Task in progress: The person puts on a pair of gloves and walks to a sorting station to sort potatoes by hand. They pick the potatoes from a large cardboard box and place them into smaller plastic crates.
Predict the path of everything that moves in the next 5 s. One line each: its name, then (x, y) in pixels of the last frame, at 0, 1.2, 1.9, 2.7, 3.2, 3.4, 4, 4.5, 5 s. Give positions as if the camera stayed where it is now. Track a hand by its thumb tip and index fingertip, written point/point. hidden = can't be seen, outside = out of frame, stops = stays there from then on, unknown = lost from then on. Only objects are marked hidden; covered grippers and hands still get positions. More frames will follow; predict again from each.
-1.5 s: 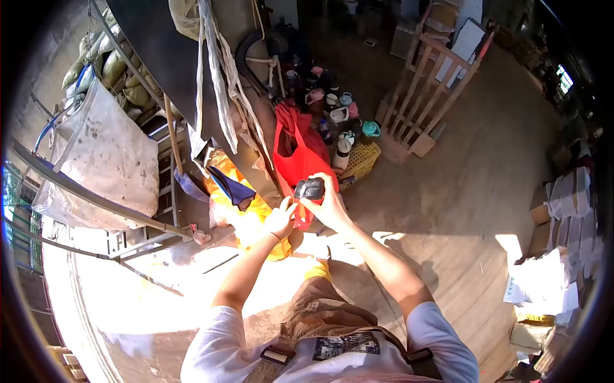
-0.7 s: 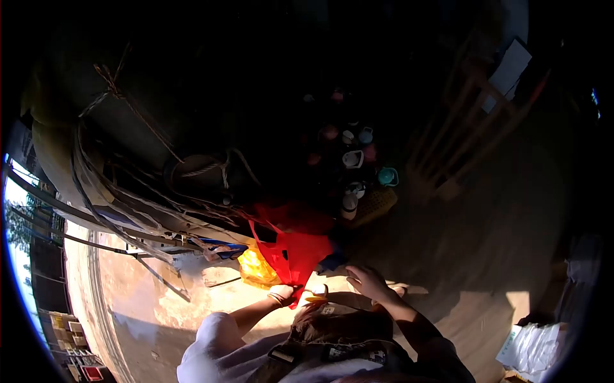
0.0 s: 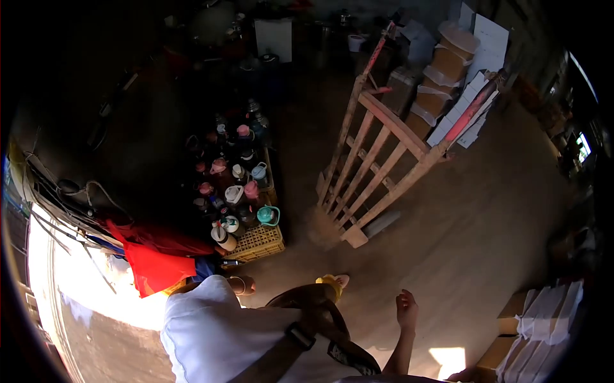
left hand: (265, 290)/(265, 286) (469, 201)/(465, 205) (501, 148)/(499, 149) (519, 138)/(517, 138) (543, 159)/(541, 160) (544, 162)/(542, 163) (563, 176)/(563, 177) (568, 190)/(568, 190) (575, 194)/(573, 194)
right hand: (398, 297)/(403, 290) (510, 198)/(509, 202) (513, 229)/(511, 232) (533, 177)/(532, 180) (533, 210)/(532, 210) (548, 200)/(547, 201) (561, 203)/(560, 203) (575, 210)/(574, 211) (580, 205)/(580, 207)

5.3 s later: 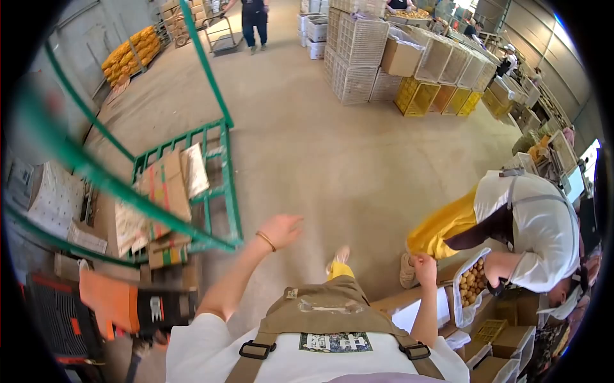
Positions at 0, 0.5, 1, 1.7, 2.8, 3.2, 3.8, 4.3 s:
lilac work glove: hidden (356, 11) (356, 11) (346, 5) (294, 2) (292, 5) (299, 3) outside
left hand: (300, 230)/(302, 217) (291, 120)/(288, 121) (303, 45)/(301, 47) (299, 23)/(297, 25) outside/(291, 1) (293, 3)/(293, 3) outside outside
right hand: (415, 256)/(415, 255) (371, 72)/(371, 69) (350, 23)/(352, 19) (347, 5)/(346, 3) (297, 1)/(297, 0) (294, 5)/(293, 6) (301, 3)/(300, 4) outside

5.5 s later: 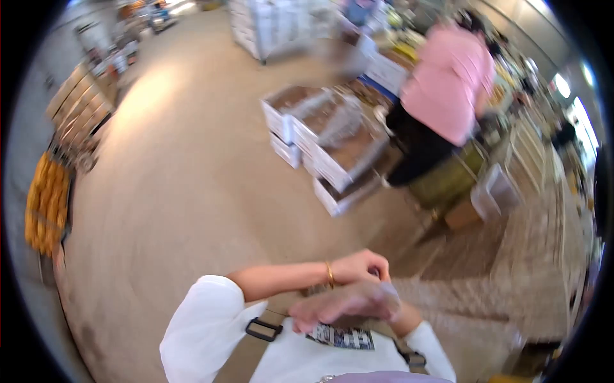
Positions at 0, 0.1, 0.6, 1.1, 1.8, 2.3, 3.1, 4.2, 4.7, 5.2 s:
lilac work glove: (350, 304) (356, 305) (378, 325) hidden hidden hidden hidden hidden hidden hidden
lilac work glove: hidden hidden (358, 295) (336, 227) (301, 209) (345, 210) (407, 166) (400, 113) (399, 100) hidden
left hand: (384, 287)/(380, 284) (377, 278)/(383, 276) (396, 294)/(405, 288) (338, 195)/(355, 193) (299, 201)/(303, 200) (344, 213)/(350, 200) (401, 145)/(414, 164) (390, 102)/(397, 101) (387, 89)/(396, 86) (426, 145)/(424, 151)
right hand: (385, 321)/(310, 319) (393, 322)/(330, 329) (418, 339)/(380, 346) (333, 242)/(334, 218) (301, 210)/(303, 215) (346, 205)/(340, 204) (398, 170)/(398, 175) (398, 133)/(402, 136) (403, 125)/(405, 129) (423, 118)/(420, 109)

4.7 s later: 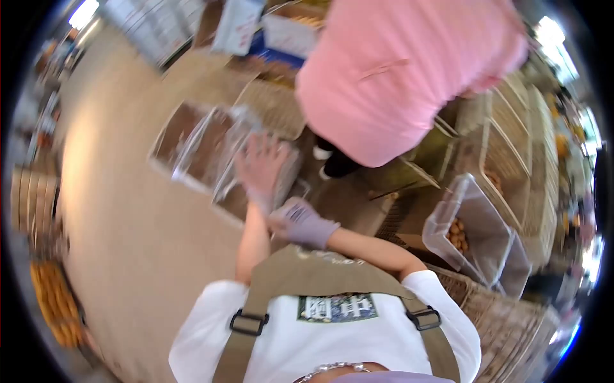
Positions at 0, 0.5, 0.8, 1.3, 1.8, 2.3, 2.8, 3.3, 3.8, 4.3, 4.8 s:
left hand: (238, 154)/(255, 136) (331, 217)/(332, 216) (343, 232)/(345, 233) (378, 218)/(380, 227) (447, 169)/(445, 183) (486, 70)/(482, 94) (464, 41)/(472, 58) (462, 44)/(485, 56) (458, 56)/(472, 62) (436, 54)/(441, 60) (408, 63)/(418, 65)
right hand: (273, 228)/(280, 227) (297, 229)/(286, 219) (319, 228)/(315, 215) (358, 189)/(355, 177) (417, 114)/(407, 111) (425, 90)/(420, 83) (417, 76)/(411, 68) (434, 77)/(430, 71) (447, 81)/(441, 83) (450, 82)/(454, 83) (434, 80)/(437, 81)

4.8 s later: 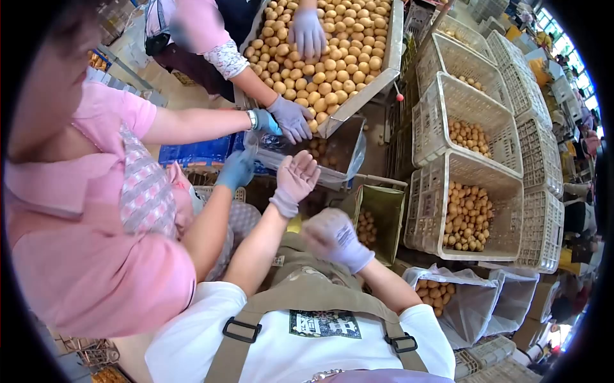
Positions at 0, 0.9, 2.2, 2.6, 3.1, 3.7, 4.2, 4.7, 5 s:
left hand: (291, 155)/(303, 154) (281, 118)/(300, 114) (281, 123)/(291, 121) (267, 111)/(286, 110) (267, 113)/(286, 110) (274, 122)/(285, 125) (276, 122)/(286, 125) (265, 112)/(283, 112) (272, 116)/(284, 117)
right hand: (303, 236)/(310, 233) (326, 99)/(323, 92) (309, 101)/(310, 88) (311, 109)/(316, 99) (312, 109)/(314, 98) (287, 114)/(295, 99) (303, 111)/(306, 106) (294, 119)/(298, 101) (288, 108)/(290, 95)

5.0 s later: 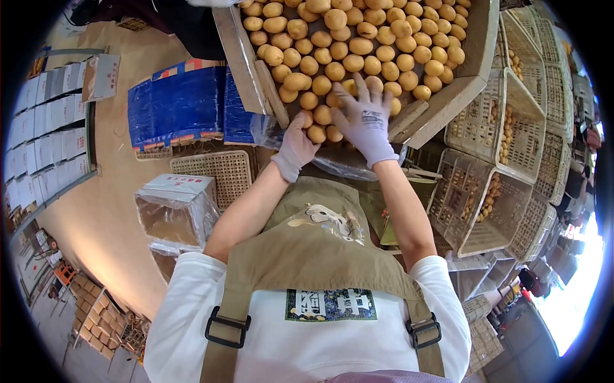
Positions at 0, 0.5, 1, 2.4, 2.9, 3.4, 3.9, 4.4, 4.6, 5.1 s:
yellow potato: hidden hidden hidden hidden hidden hidden hidden (383, 99) (380, 99) (448, 122)
left hand: (302, 111)/(317, 106) (296, 105)/(319, 102) (325, 145)/(318, 120) (302, 114)/(316, 109) (291, 105)/(315, 104) (304, 119)/(316, 112) (309, 117)/(313, 105) (292, 108)/(309, 100) (290, 103)/(317, 98) (289, 103)/(318, 98)
right hand: (336, 113)/(337, 88) (348, 128)/(348, 107) (353, 123)/(350, 95) (342, 117)/(342, 101) (315, 110)/(310, 94) (348, 136)/(345, 114) (348, 106)/(354, 86) (346, 134)/(345, 114) (346, 129)/(346, 110) (438, 121)/(446, 108)

